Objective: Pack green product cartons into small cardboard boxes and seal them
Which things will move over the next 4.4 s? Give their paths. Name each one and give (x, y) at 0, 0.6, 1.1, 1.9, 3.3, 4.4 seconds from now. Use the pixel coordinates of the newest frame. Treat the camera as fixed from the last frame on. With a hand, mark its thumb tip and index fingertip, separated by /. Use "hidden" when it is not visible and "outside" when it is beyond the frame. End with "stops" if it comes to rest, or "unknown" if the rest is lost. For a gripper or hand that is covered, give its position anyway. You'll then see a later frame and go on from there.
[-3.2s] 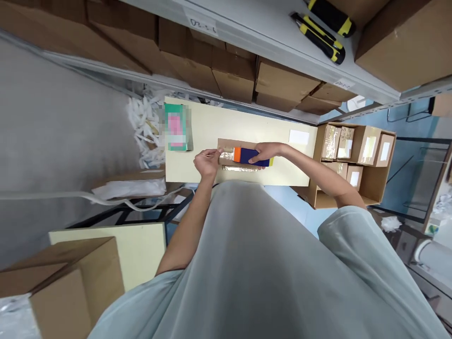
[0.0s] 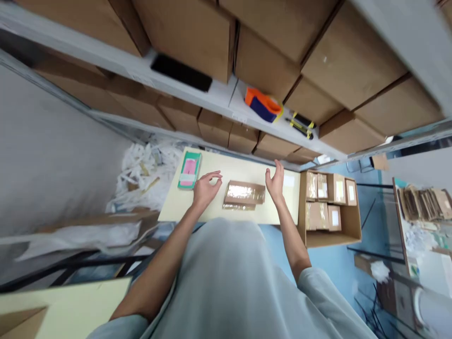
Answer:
small brown cardboard box: (244, 195) (245, 194) (241, 194) (239, 196) (243, 199) outside
left hand: (218, 180)/(223, 179) (243, 191)/(231, 193) (226, 195)/(227, 192) (222, 189)/(224, 182) (230, 215)/(232, 206) outside
right hand: (270, 169)/(274, 159) (253, 192)/(263, 192) (260, 192)/(261, 190) (253, 193)/(257, 193) (260, 192)/(255, 183) outside

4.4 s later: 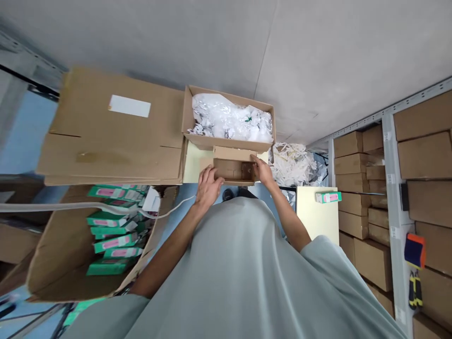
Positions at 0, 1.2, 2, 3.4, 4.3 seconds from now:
small crumpled clear plastic wrap: hidden (232, 119) (213, 108) (229, 169) (226, 159)
left hand: (222, 182)/(225, 184) (217, 139)/(218, 130) (219, 122)/(217, 108) (224, 174)/(232, 167) (213, 144)/(217, 138)
right hand: (255, 166)/(249, 156) (242, 121)/(239, 122) (229, 119)/(230, 105) (235, 170)/(230, 168) (232, 125)/(234, 114)

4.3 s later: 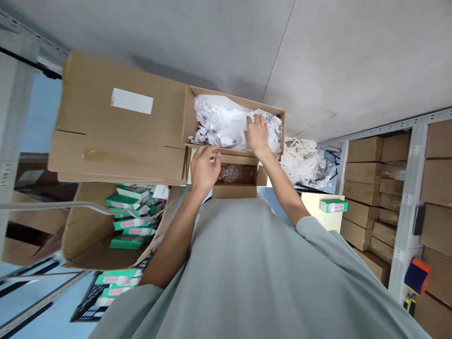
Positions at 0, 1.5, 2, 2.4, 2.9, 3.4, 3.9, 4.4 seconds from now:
long clear plastic wrap: (263, 127) (292, 129) (309, 127) (271, 128) (262, 127) (301, 124) (299, 124) (296, 136)
large white foam sheet: (230, 119) (257, 136) (251, 129) (248, 129) (247, 127) (256, 129) (247, 122) (224, 133)
left hand: (217, 155)/(221, 148) (252, 145)/(255, 132) (244, 130)/(243, 124) (241, 128)/(234, 124) (253, 137)/(254, 115) (255, 132)/(257, 119) (268, 134)/(258, 134) (248, 141)/(247, 110)
right hand: (239, 130)/(243, 117) (297, 117)/(290, 110) (321, 118)/(311, 107) (261, 120)/(262, 122) (260, 119)/(259, 125) (317, 114)/(306, 109) (325, 117)/(310, 106) (342, 130)/(334, 118)

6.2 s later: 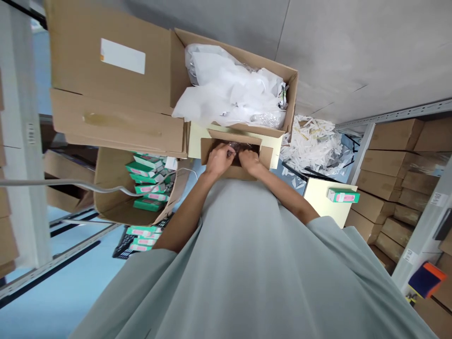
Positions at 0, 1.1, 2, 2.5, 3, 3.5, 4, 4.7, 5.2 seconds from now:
small brown cardboard box: (235, 156) (274, 195) (327, 236) (325, 232) (321, 230) (333, 247) stops
green and pink product carton: (343, 196) (343, 196) (343, 196) (343, 196) (344, 199) (347, 247) (329, 236) (326, 238) (324, 239)
small crumpled clear plastic wrap: hidden (266, 184) (324, 224) (318, 218) (318, 218) hidden hidden hidden hidden
long clear plastic wrap: (239, 151) (276, 192) (324, 235) (318, 231) (318, 231) (318, 231) hidden hidden hidden
left hand: (232, 154)/(235, 154) (252, 180)/(252, 176) (326, 221)/(324, 217) (328, 203)/(332, 191) (337, 204)/(335, 196) (341, 240)/(348, 234) (327, 224)/(334, 225) (325, 228)/(331, 230) (321, 228)/(328, 229)
right hand: (240, 158)/(239, 157) (292, 212)/(288, 219) (330, 256)/(320, 255) (324, 256)/(315, 255) (318, 251)/(315, 253) (334, 264)/(345, 267) (322, 247)/(331, 243) (318, 250)/(325, 246) (316, 251)/(323, 247)

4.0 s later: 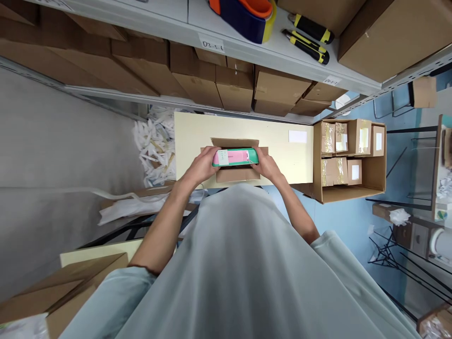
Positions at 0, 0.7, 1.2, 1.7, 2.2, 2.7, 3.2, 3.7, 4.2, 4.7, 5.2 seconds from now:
small brown cardboard box: (236, 162) (236, 162) (236, 162) (236, 162) (236, 162) (246, 159) (246, 166) (192, 236) outside outside outside
green and pink product carton: (236, 157) (243, 158) (245, 160) (247, 161) (245, 159) (245, 159) (246, 163) (194, 230) (129, 332) outside outside
left hand: (217, 167)/(223, 149) (225, 167)/(231, 150) (229, 168)/(234, 152) (232, 171)/(236, 154) (231, 162)/(236, 158) (225, 159)/(223, 148) (219, 172)/(216, 174) (173, 254)/(173, 252) outside outside outside
right hand: (254, 164)/(251, 147) (260, 164)/(258, 151) (263, 165)/(261, 153) (263, 166)/(259, 156) (262, 162)/(258, 156) (269, 162)/(273, 154) (270, 168)/(273, 173) (222, 213)/(231, 210) (125, 310)/(148, 288) outside/(85, 325) outside

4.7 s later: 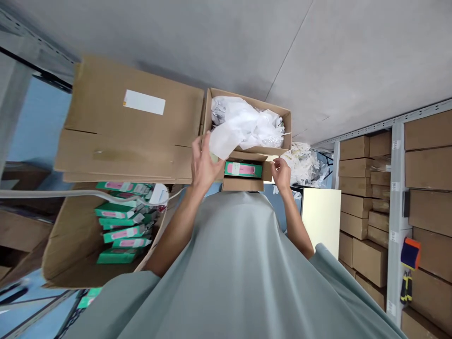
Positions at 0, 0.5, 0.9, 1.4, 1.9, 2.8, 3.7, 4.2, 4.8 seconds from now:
large white foam sheet: (235, 127) (239, 121) (233, 126) (220, 116) (240, 159) (248, 125) (239, 120) stops
left hand: (224, 158)/(212, 136) (234, 128)/(237, 125) (236, 125)/(236, 119) (223, 114)/(207, 112) (239, 168)/(237, 164) (229, 131)/(232, 126) (238, 170)/(240, 176) (240, 168)/(240, 170) (237, 171)/(243, 167)
right hand: (270, 161)/(271, 163) (242, 133)/(247, 116) (242, 124)/(235, 117) (271, 126)/(264, 123) (257, 172)/(255, 171) (266, 126)/(266, 119) (249, 177)/(247, 175) (250, 168)/(247, 163) (257, 169)/(253, 169)

